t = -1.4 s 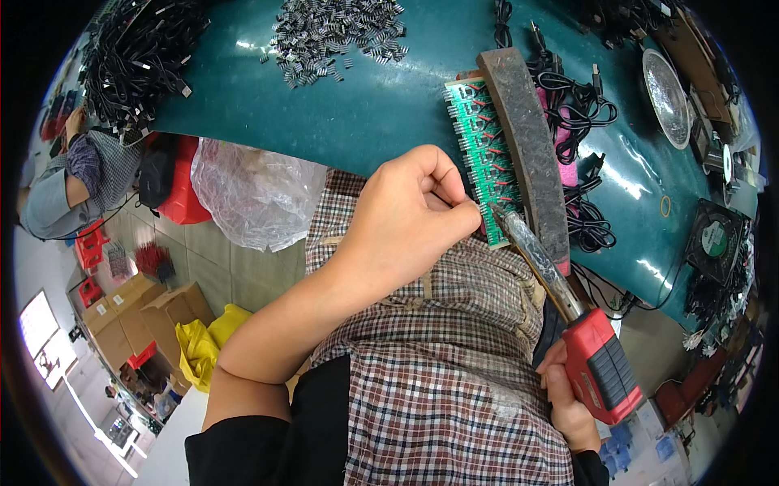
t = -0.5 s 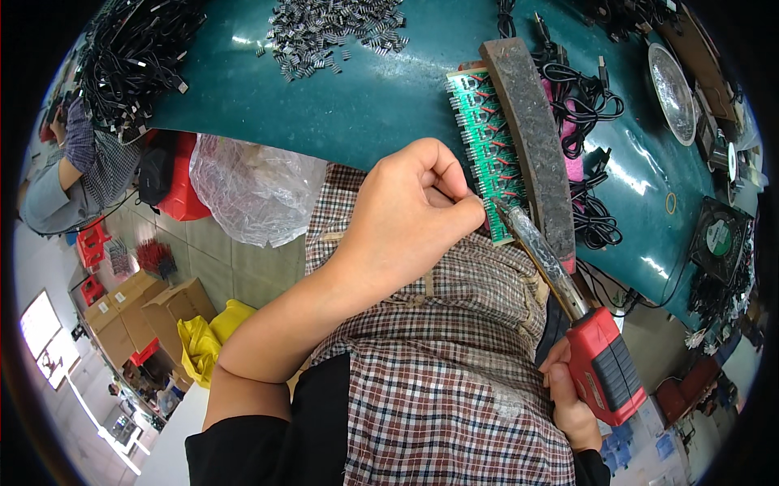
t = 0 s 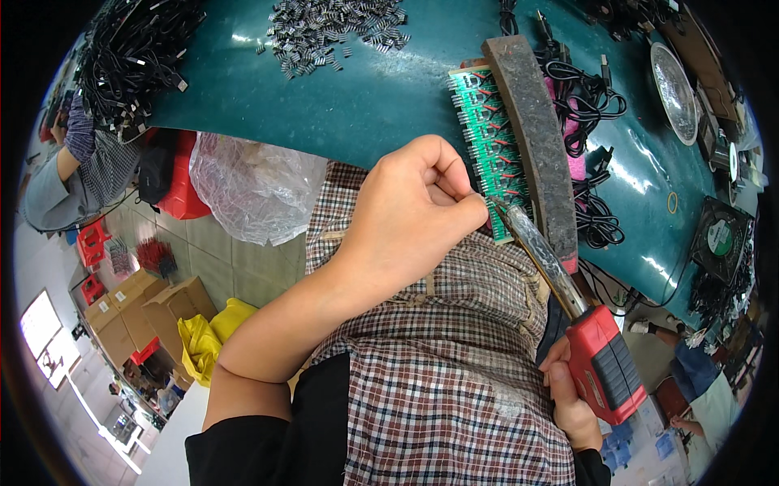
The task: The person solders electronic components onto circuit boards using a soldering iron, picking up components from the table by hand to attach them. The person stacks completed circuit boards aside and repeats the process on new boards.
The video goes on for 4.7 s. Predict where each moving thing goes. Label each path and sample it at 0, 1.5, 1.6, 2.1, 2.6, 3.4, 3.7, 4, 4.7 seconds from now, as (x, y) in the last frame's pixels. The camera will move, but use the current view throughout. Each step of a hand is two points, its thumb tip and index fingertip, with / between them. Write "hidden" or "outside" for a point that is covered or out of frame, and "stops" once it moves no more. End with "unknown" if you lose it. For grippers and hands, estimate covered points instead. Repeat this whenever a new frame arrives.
small pin connector: hidden hidden hidden hidden hidden hidden (397, 75) (411, 96) (484, 219)
left hand: (475, 203)/(456, 190) (477, 203)/(455, 191) (478, 204)/(457, 193) (479, 202)/(457, 192) (481, 200)/(462, 186) (380, 76)/(371, 73) (380, 76)/(382, 61) (400, 97)/(403, 91) (479, 226)/(475, 211)
right hand: (539, 375)/(547, 355) (537, 376)/(546, 357) (539, 375)/(548, 359) (538, 379)/(545, 359) (555, 371)/(560, 372) (557, 364)/(566, 367) (557, 363)/(564, 368) (550, 371)/(554, 366) (547, 373)/(552, 370)

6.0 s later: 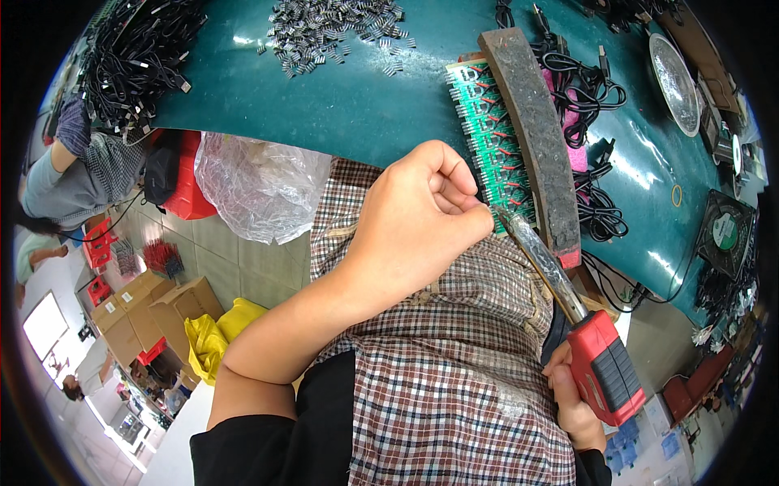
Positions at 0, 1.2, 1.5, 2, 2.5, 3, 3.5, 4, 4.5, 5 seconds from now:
red soldering gun: (592, 333) (592, 337) (597, 338) (603, 340) (610, 337) (606, 338) (603, 338) (606, 342) (608, 344) (595, 344)
small pin connector: hidden hidden hidden hidden hidden (395, 69) (404, 105) (474, 205) (485, 219) (490, 224)

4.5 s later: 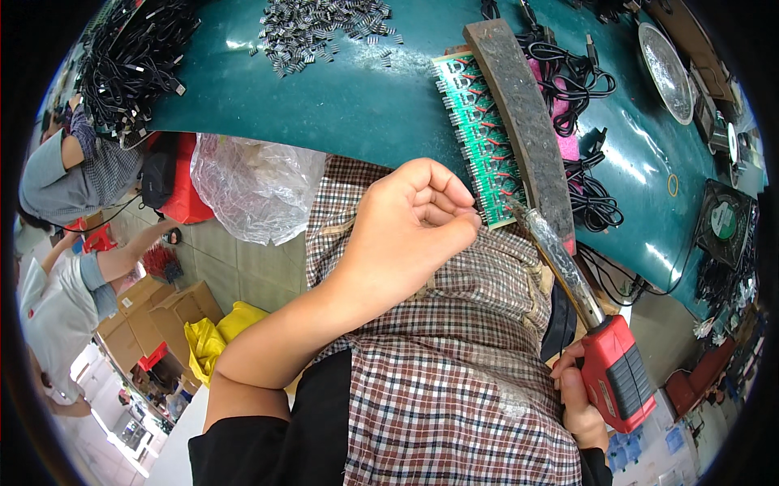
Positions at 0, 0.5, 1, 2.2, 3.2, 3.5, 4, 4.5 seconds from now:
red soldering gun: (607, 337) (594, 338) (593, 337) (595, 337) (589, 340) (592, 343) (592, 343) (623, 336)

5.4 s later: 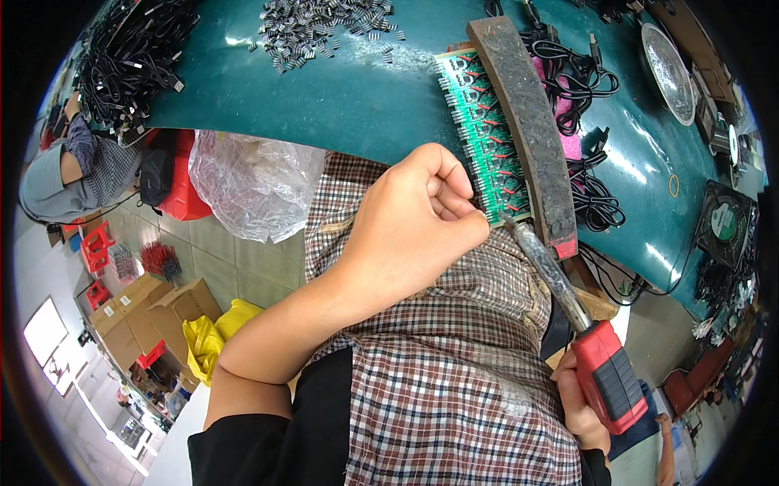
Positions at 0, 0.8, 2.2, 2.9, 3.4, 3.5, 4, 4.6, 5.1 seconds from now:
red soldering gun: (595, 341) (728, 208) hidden hidden (743, 353) (741, 353) (739, 349) (735, 326) (741, 331)
long dark metal bar: (532, 125) (532, 125) (743, 309) (721, 291) (717, 296) (716, 297) (709, 292) (701, 276) (708, 272)
green circuit board strip with black cables: (484, 135) (484, 135) (635, 211) (657, 189) stops
left hand: (474, 219)/(458, 193) (458, 184)/(443, 148) (634, 220)/(628, 168) (660, 122)/(687, 96) (664, 110)/(693, 71) (661, 152)/(696, 96) (615, 242)/(657, 148) unknown
right hand: (553, 383)/(565, 363) (691, 219)/(699, 208) unknown

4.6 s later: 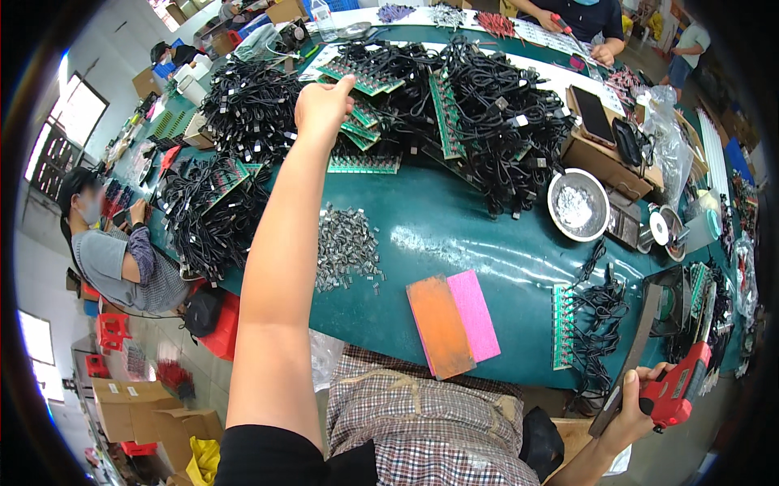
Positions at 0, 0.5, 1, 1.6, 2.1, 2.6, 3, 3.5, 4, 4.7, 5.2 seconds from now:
red soldering gun: (688, 368) (691, 368) (695, 373) (665, 358) (505, 337) (471, 318) (470, 325) (504, 318) (553, 349) (476, 344) (542, 327)
long dark metal bar: (633, 358) (634, 353) (640, 358) (595, 354) (466, 325) (462, 309) (463, 314) (465, 325) (463, 328) (460, 318) (464, 325)
green circuit board strip with black cables: (360, 79) outside (479, 214) (437, 328) (433, 330) (431, 327) (435, 329) (429, 330) stops
left hand: (356, 77)/(349, 97) outside/(355, 3) (499, 216)/(505, 202) (441, 335)/(443, 340) (432, 341)/(429, 351) (435, 345)/(426, 356) (436, 350)/(425, 355) (393, 301)/(382, 300) (380, 286)/(372, 288) (424, 351)/(416, 343) (413, 334)/(407, 331)
right hand: (629, 376)/(669, 360) (632, 374)/(668, 360) (634, 378)/(675, 361) (585, 378)/(636, 353) (455, 365)/(492, 341) (453, 341)/(475, 319) (445, 348)/(474, 322) (461, 351)/(500, 318) (483, 386)/(523, 357) (451, 355)/(473, 330) (477, 366)/(513, 332)

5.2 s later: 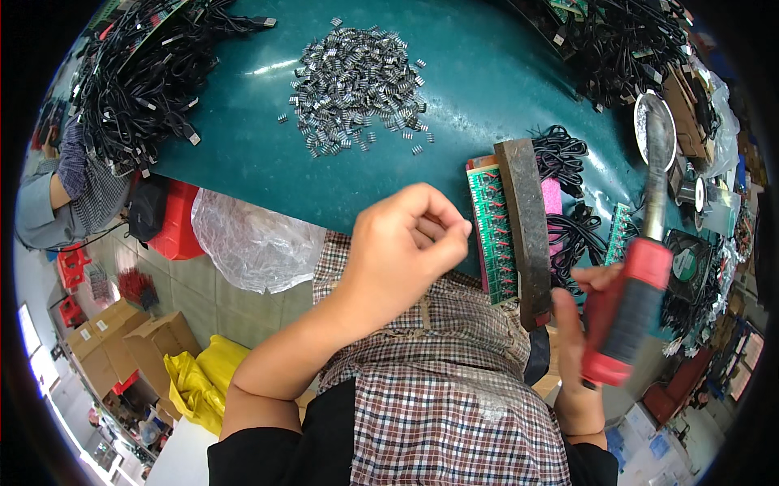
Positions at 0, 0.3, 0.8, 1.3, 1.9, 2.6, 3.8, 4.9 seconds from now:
red soldering gun: (641, 271) (654, 317) (614, 335) (608, 322) (585, 314) (576, 309) (571, 311) (572, 315)
small pin connector: (469, 224) (463, 199) (458, 195) (464, 185) stops
left hand: (461, 233)/(452, 226) (454, 198)/(459, 189) (450, 198)/(449, 188) (457, 190)/(452, 180) (456, 188)/(441, 176) (456, 186)/(440, 174) (456, 186)/(442, 177) (458, 186)/(444, 180)
right hand: (544, 291)/(608, 266) (568, 352)/(616, 314) (526, 382)/(572, 340) (532, 399)/(559, 332) (531, 367)/(539, 348) (527, 359)/(533, 336) (521, 360)/(528, 343) (522, 366)/(530, 346)

